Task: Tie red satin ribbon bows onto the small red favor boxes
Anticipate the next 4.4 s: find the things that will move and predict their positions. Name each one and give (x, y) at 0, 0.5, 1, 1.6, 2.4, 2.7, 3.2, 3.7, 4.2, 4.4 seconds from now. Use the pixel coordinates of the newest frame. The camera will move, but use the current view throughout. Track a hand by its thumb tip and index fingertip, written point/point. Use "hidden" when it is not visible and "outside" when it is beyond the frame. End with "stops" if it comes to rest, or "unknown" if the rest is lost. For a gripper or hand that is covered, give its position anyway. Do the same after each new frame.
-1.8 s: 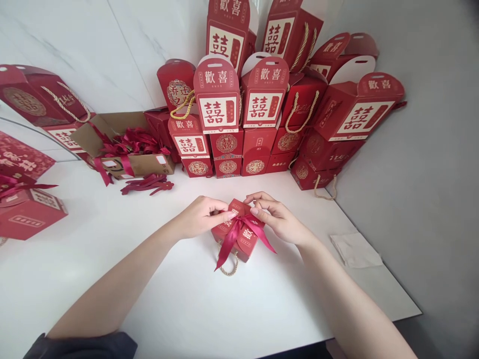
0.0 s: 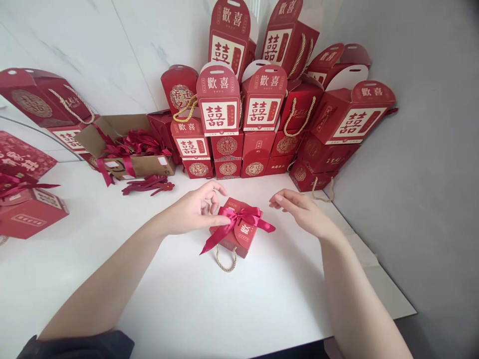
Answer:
red satin ribbon bow: (237, 217) (242, 220) (245, 224) (241, 225) (239, 225) (239, 224) (241, 219) (242, 220) (233, 214) (232, 215)
left hand: (230, 223)/(226, 206) (227, 246)/(209, 253) (209, 241)/(201, 247) (224, 231)/(223, 212) (235, 212)/(217, 220) (233, 210)/(217, 219) (229, 206)/(216, 216) (242, 223)/(214, 218) (235, 211)/(215, 212) (231, 213)/(216, 209)
right hand: (276, 198)/(271, 207) (253, 214)/(257, 223) (257, 210)/(266, 224) (260, 204)/(255, 211) (254, 218)/(262, 229) (256, 218)/(267, 229) (261, 214)/(269, 224) (261, 205)/(263, 210) (257, 240)/(267, 254) (255, 256)/(264, 264)

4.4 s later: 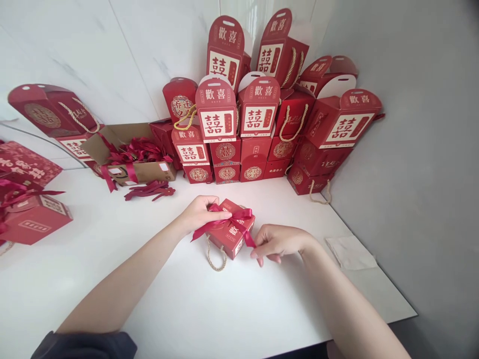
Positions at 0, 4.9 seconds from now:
small red favor box with gold rope handle: (231, 228) (19, 251)

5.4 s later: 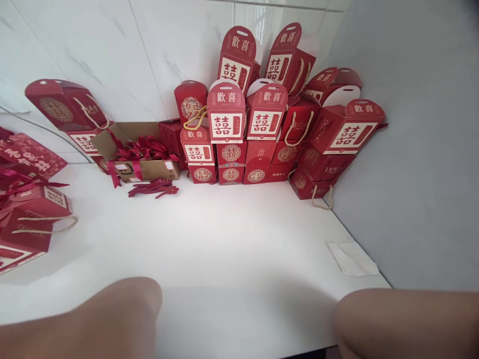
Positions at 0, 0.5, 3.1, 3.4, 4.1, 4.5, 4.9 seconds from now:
small red favor box with dark red cord handle: (347, 129) (345, 128) (250, 218) (251, 217) (246, 204) (248, 191) (248, 188)

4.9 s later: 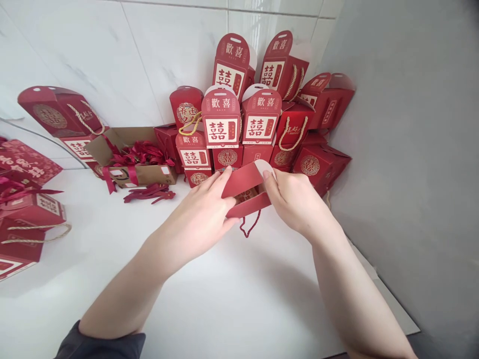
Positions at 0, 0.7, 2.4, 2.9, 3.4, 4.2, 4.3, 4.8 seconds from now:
small red favor box with dark red cord handle: (246, 191) (242, 214) hidden (257, 222) (256, 216) hidden hidden hidden
cream candy packet with red print: (246, 195) hidden hidden (257, 211) (260, 205) (264, 196) (266, 198) (274, 205)
left hand: (236, 215)/(226, 216) (231, 206)/(234, 203) unknown
right hand: (266, 173)/(269, 193) (244, 196)/(244, 206) unknown

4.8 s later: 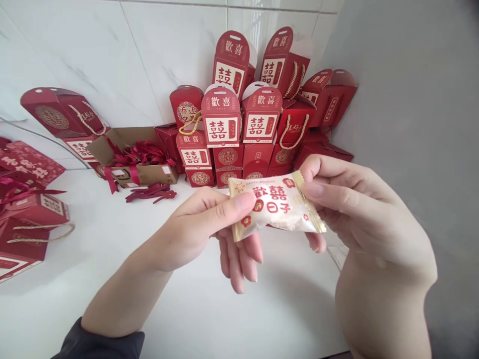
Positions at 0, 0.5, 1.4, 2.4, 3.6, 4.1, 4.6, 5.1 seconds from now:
cream candy packet with red print: (274, 203) (278, 195) (280, 198) (301, 189) (250, 186) (241, 202) (243, 206) hidden
left hand: (254, 199)/(259, 265) (258, 210)/(244, 262) (253, 204)/(224, 262) (262, 219)/(266, 181) (266, 203)/(263, 167) (250, 217)/(257, 188) (242, 232)/(257, 175) (238, 206)/(253, 185)
right hand: (300, 183)/(309, 196) (309, 193)/(354, 271) (318, 192)/(373, 265) (303, 218)/(326, 254) (331, 214)/(345, 246) (284, 200)/(297, 214) (257, 208)/(262, 193) (262, 200)/(268, 210)

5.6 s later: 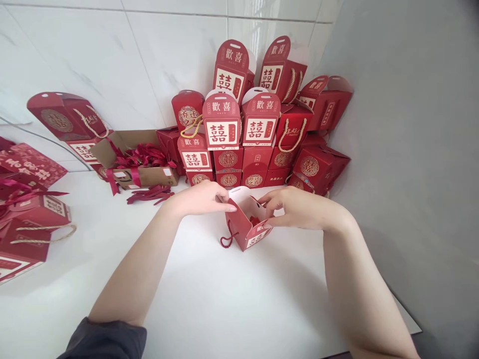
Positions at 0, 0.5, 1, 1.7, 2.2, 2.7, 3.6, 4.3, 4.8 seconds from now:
small red favor box with dark red cord handle: (249, 220) (250, 219) (243, 226) (239, 224) (244, 223) stops
long red satin ribbon: hidden hidden hidden hidden (225, 202) (234, 210) (239, 213) (224, 250) (257, 233)
left hand: (238, 208)/(226, 211) (240, 208)/(242, 186) (231, 218)/(235, 221) (172, 168)/(175, 161) (223, 178)/(222, 158) (230, 178)/(236, 175) (225, 180)/(238, 181) (220, 180)/(235, 182) (244, 224)/(258, 231)
right hand: (265, 221)/(272, 229) (255, 215)/(251, 204) (248, 211)/(242, 218) (239, 217)/(241, 223) (240, 189)/(235, 188) (238, 190)/(241, 201) (235, 203)/(231, 212) (246, 235)/(229, 235) (285, 186)/(272, 185)

